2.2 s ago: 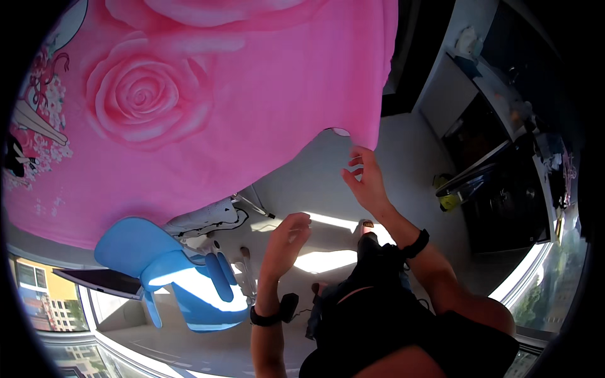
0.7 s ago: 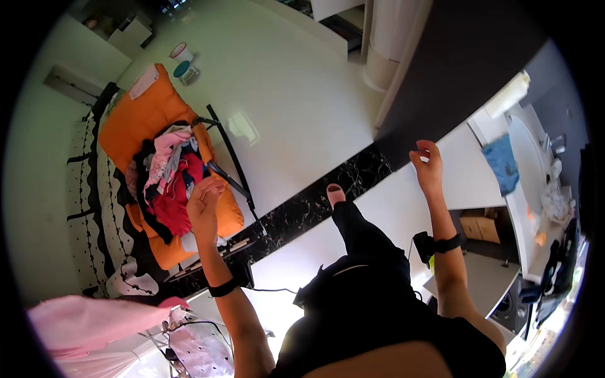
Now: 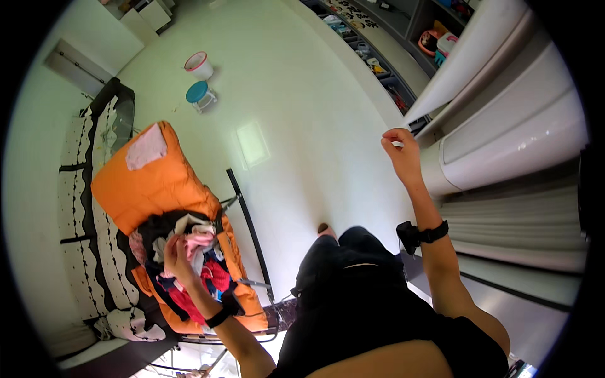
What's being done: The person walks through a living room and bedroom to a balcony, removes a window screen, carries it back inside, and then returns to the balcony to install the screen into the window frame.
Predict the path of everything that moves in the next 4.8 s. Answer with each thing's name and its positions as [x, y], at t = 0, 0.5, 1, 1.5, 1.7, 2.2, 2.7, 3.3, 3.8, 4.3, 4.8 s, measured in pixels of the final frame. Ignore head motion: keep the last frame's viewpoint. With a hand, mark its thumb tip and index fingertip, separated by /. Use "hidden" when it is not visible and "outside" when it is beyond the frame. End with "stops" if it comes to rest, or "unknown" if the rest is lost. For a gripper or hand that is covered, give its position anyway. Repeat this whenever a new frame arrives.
left hand: [178, 242]/[176, 236] [172, 76]/[172, 76] [155, 57]/[154, 59] [178, 3]/[178, 4] [175, 4]/[175, 5] outside outside outside outside outside outside
right hand: [385, 141]/[386, 136] [336, 33]/[337, 32] outside outside outside outside outside outside outside outside outside

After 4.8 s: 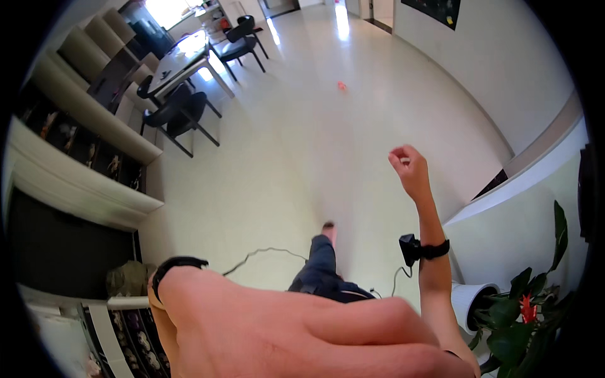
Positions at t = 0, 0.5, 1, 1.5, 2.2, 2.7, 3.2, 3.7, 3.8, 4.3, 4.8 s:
left hand: outside outside [347, 9]/[347, 8] outside outside outside outside outside outside outside outside
right hand: [393, 158]/[395, 157] [455, 106]/[456, 107] [432, 49]/[433, 51] [402, 11]/[403, 12] outside outside outside outside outside outside outside

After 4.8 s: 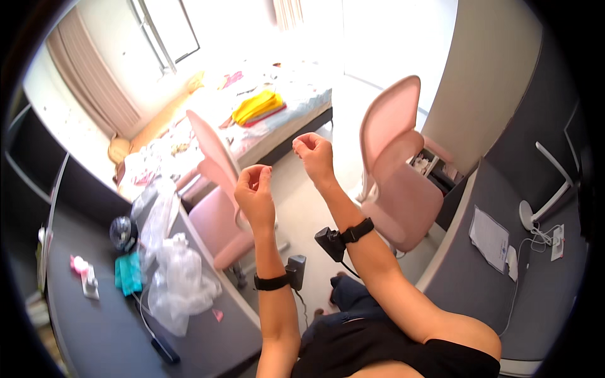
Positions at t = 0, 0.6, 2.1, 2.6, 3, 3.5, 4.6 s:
left hand: [266, 169]/[267, 169] [284, 62]/[284, 63] [324, 39]/[324, 40] [317, 34]/[317, 35] [326, 25]/[326, 25] [308, 20]/[308, 20] [323, 8]/[323, 8]
right hand: [296, 141]/[295, 144] [318, 72]/[317, 74] [378, 54]/[378, 55] [354, 35]/[354, 36] [353, 31]/[353, 32] [329, 22]/[329, 23] [338, 14]/[338, 15]

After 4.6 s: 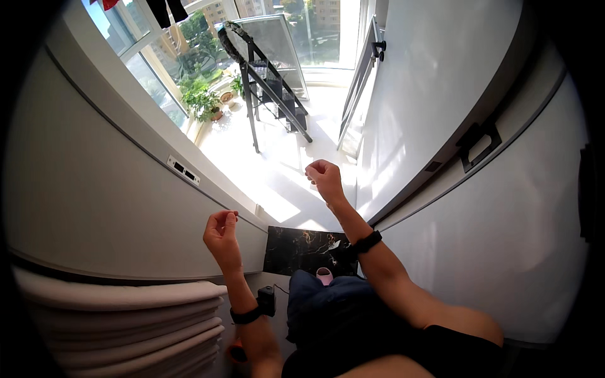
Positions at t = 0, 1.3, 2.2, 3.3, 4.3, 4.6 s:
black folding stepladder: [268, 87] [268, 87] [252, 53] [265, 58] stops
white-framed mesh window screen: [274, 52] [274, 52] [264, 49] [261, 57] [273, 56] [273, 54]
left hand: [230, 213]/[232, 212] [251, 61]/[251, 62] [226, 47]/[223, 50] [252, 47]/[251, 51] [245, 37]/[236, 40] [245, 36]/[236, 41]
right hand: [309, 169]/[307, 171] [321, 47]/[320, 49] [282, 25]/[285, 23] [290, 34]/[292, 31] [308, 37]/[310, 34] [311, 38]/[314, 34]

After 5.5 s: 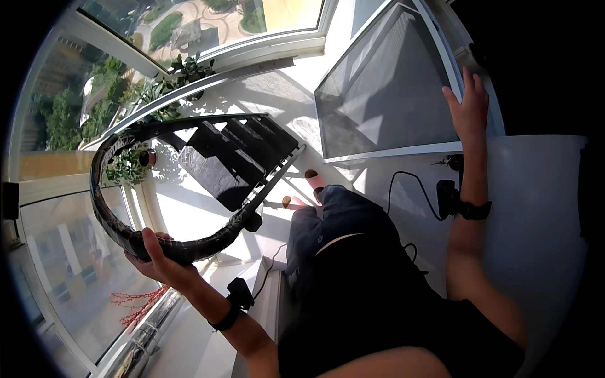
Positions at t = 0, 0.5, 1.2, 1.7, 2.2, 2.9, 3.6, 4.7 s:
black folding stepladder: [210, 168] [208, 168] [241, 188] stops
white-framed mesh window screen: [389, 93] [382, 105] [389, 181] [358, 232] [338, 247] [378, 327] [375, 372] outside
left hand: [144, 230]/[136, 231] [143, 232]/[135, 228] [351, 300]/[342, 286] [407, 303]/[378, 280] [371, 319]/[362, 316] outside outside outside
right hand: [447, 89]/[464, 70] [438, 118]/[440, 120] [409, 253]/[412, 247] [357, 311]/[364, 308] [336, 328]/[347, 328] [361, 360]/[369, 363] outside outside

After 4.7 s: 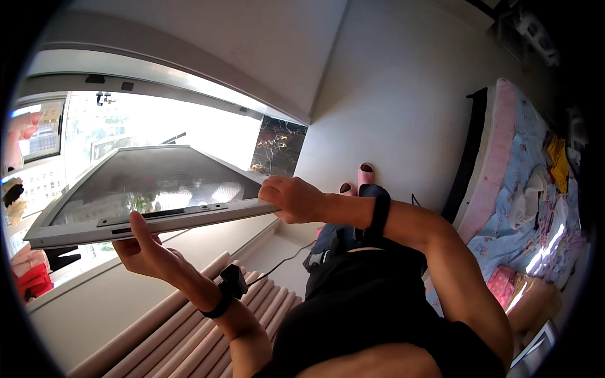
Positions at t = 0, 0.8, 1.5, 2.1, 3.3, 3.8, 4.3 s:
white-framed mesh window screen: [151, 187] [383, 119] [465, 2] hidden hidden hidden hidden
left hand: [131, 210]/[130, 215] [304, 103]/[344, 194] outside unknown
right hand: [276, 210]/[267, 198] [425, 146]/[425, 130] [473, 29]/[466, 21] unknown

